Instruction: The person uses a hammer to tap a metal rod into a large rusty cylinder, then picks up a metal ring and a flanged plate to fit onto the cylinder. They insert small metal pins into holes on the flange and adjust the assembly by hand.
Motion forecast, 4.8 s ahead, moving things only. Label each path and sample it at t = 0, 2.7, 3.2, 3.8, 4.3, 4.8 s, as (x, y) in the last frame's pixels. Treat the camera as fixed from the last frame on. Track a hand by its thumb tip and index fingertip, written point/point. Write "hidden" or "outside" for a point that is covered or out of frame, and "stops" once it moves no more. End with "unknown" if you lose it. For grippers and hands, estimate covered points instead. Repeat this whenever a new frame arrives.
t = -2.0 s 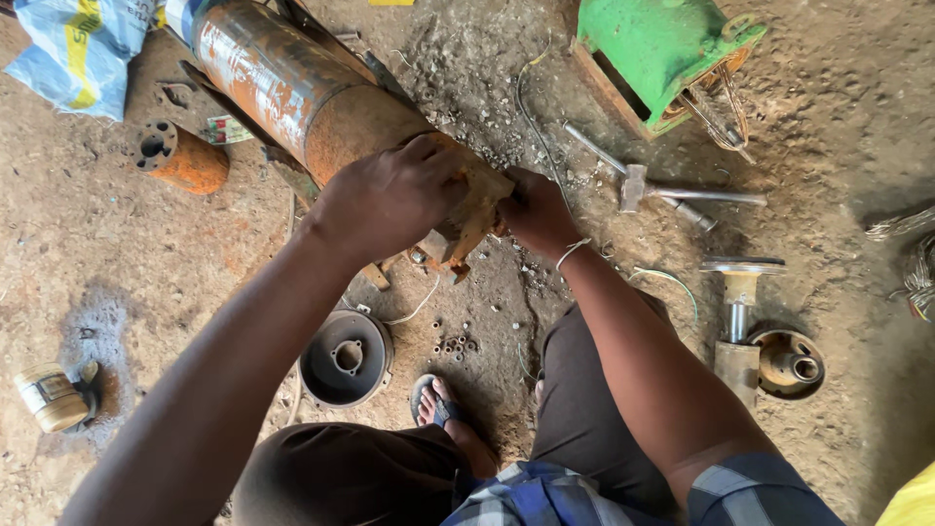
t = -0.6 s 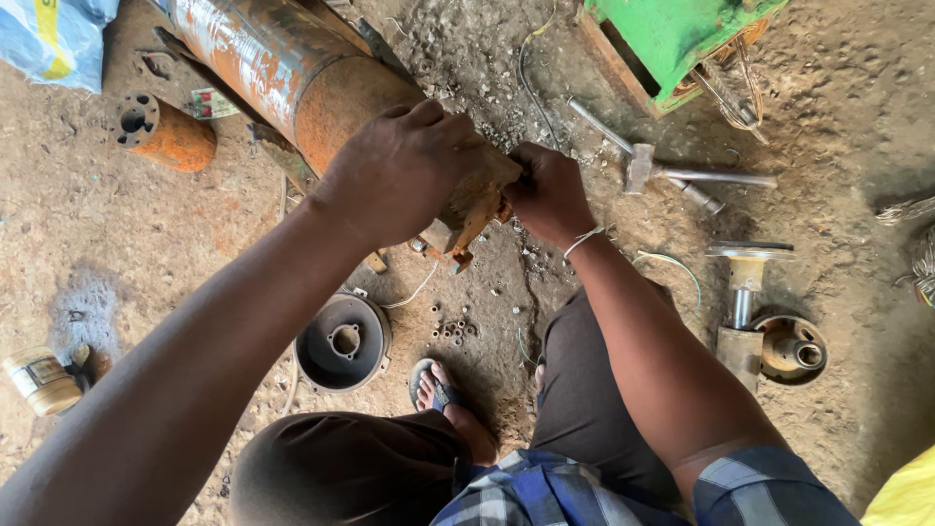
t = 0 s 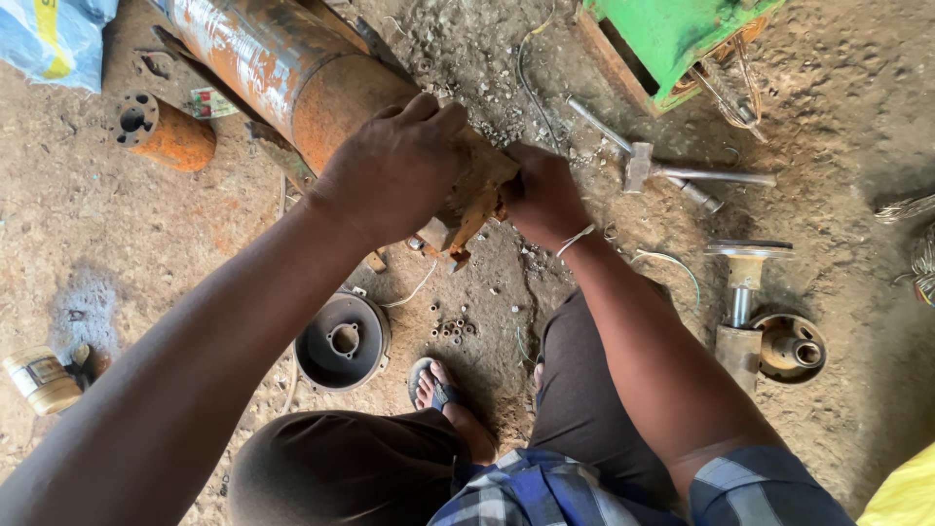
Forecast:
left hand: (443, 172)/(452, 166) (227, 224)/(224, 220) (450, 309)/(457, 298) (458, 309)/(468, 303) (464, 313)/(468, 315) (459, 314)/(475, 305)
right hand: (507, 174)/(503, 173) (510, 148)/(495, 142) (554, 172)/(543, 146) (548, 148)/(538, 128) (528, 125)/(530, 140) (548, 139)/(542, 134)

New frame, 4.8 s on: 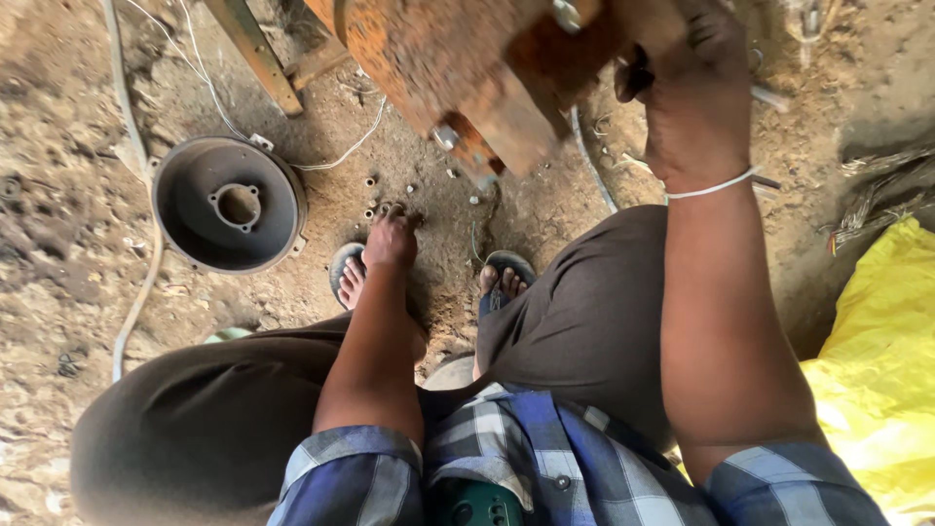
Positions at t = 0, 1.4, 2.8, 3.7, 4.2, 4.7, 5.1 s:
small metal nut: (394, 209) (404, 148) (471, 67) (473, 70) (477, 63) (486, 70) (493, 75)
left hand: (404, 225)/(424, 214) (428, 153)/(410, 143) (159, 162)/(137, 118) (160, 168)/(131, 122) (162, 162)/(139, 117) (194, 148)/(174, 106) (193, 155)/(170, 113)
right hand: (645, 30)/(637, 18) (406, 149)/(402, 142) (462, 77)/(471, 56) (465, 79)/(469, 52) (474, 72)/(468, 51) (494, 86)/(498, 65) (486, 78)/(499, 57)

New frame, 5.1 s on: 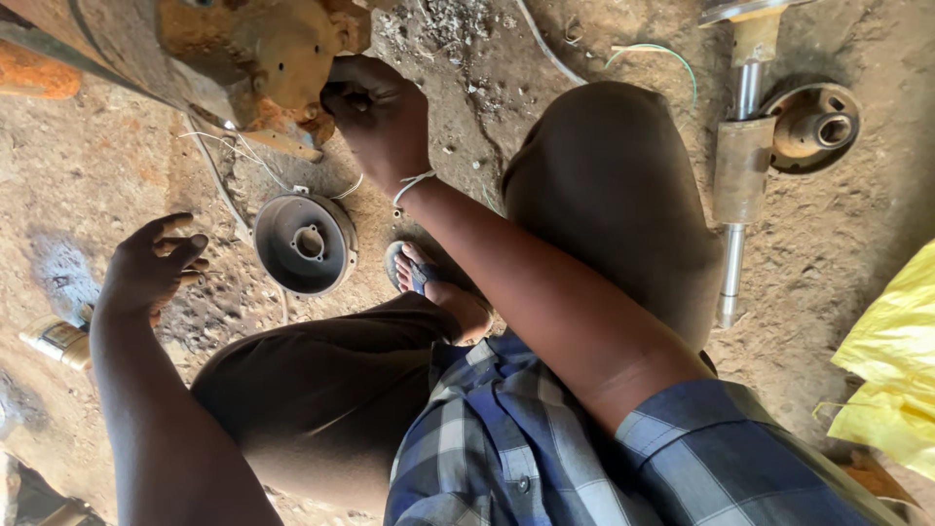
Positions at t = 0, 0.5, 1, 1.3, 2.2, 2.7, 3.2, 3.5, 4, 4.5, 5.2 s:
right hand: (327, 96)/(323, 75) (324, 100)/(319, 80) (317, 93)/(311, 79) (309, 90)/(308, 77) (316, 99)/(309, 81) (318, 100)/(312, 82) (322, 101)/(310, 76) (316, 95)/(309, 75) (319, 80)/(310, 78) (295, 70)/(306, 101) (302, 74)/(306, 106)

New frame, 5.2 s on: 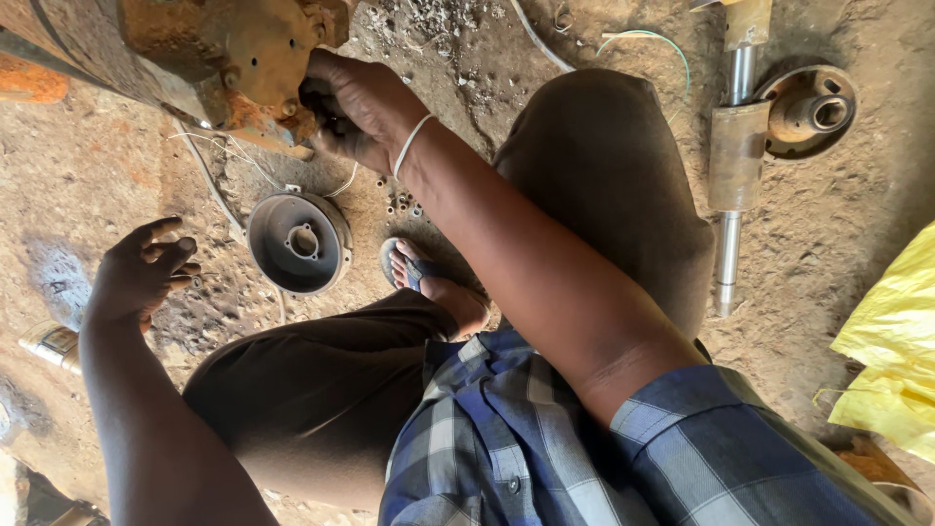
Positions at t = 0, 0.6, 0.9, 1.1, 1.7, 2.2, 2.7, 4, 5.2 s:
left hand: (192, 246)/(180, 225) (190, 248)/(181, 227) (187, 248)/(180, 228) (186, 249)/(178, 229) (220, 173)/(178, 156) (228, 200)/(206, 182) (231, 208)/(222, 172) (219, 208)/(192, 176) (209, 199)/(196, 181)
right hand: (289, 58)/(294, 92) (289, 57)/(297, 93) (293, 60)/(297, 99) (292, 62)/(296, 100) (323, 57)/(319, 92) (351, 115)/(327, 125) (358, 79)/(336, 81) (359, 62)/(335, 69) (357, 64)/(345, 72)

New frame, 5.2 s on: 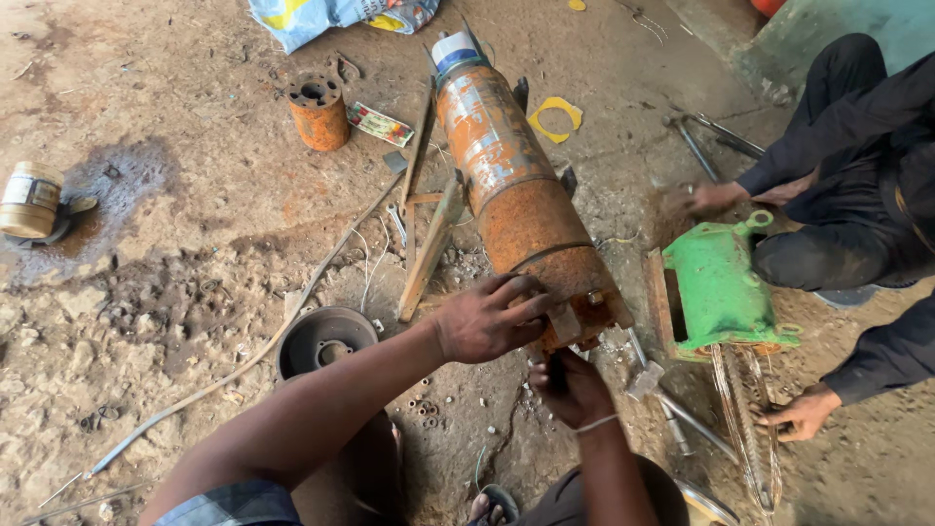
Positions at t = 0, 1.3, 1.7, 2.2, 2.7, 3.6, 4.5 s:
left hand: (528, 334)/(535, 326) (536, 338)/(549, 334) (535, 341)/(552, 338) (537, 338)/(546, 339) (529, 334)/(544, 328) (533, 334)/(557, 322) (530, 328)/(547, 322)
right hand: (563, 347)/(552, 341) (617, 322)/(609, 328) (621, 318)/(612, 330) (616, 316)/(600, 306) (624, 310)/(605, 306) (629, 278)/(599, 279) (617, 273)/(574, 271)

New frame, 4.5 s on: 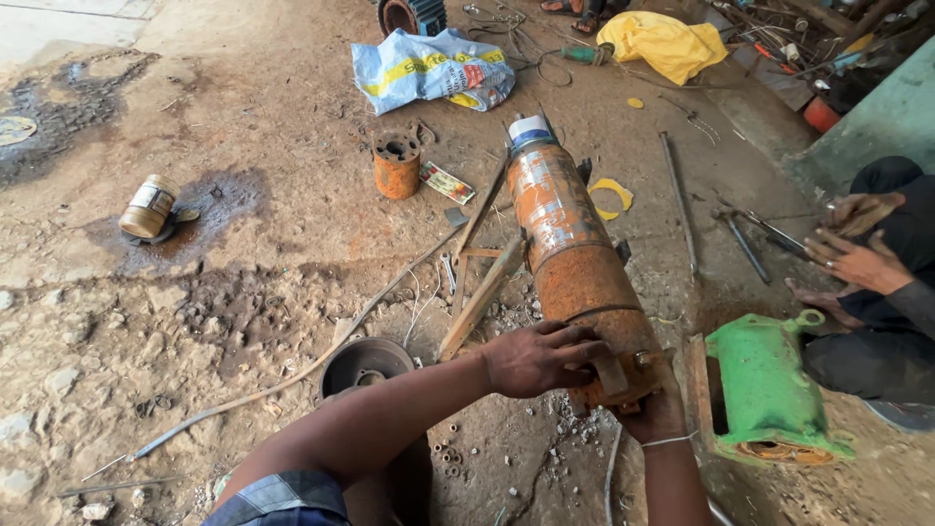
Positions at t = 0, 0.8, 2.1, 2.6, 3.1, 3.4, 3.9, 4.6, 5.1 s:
left hand: (574, 387)/(592, 384) (569, 384)/(594, 381) (363, 260)/(351, 231) (371, 229)/(374, 221) (416, 310)/(407, 296) (414, 300)/(412, 279) (421, 301)/(417, 280) (430, 304)/(426, 283) (430, 302)/(425, 280)
right hand: (664, 349)/(619, 340) (666, 353)/(623, 343) (738, 379)/(712, 362) (726, 388)/(709, 367) (738, 385)/(706, 375) (734, 385)/(703, 376) (728, 380)/(698, 375) stops

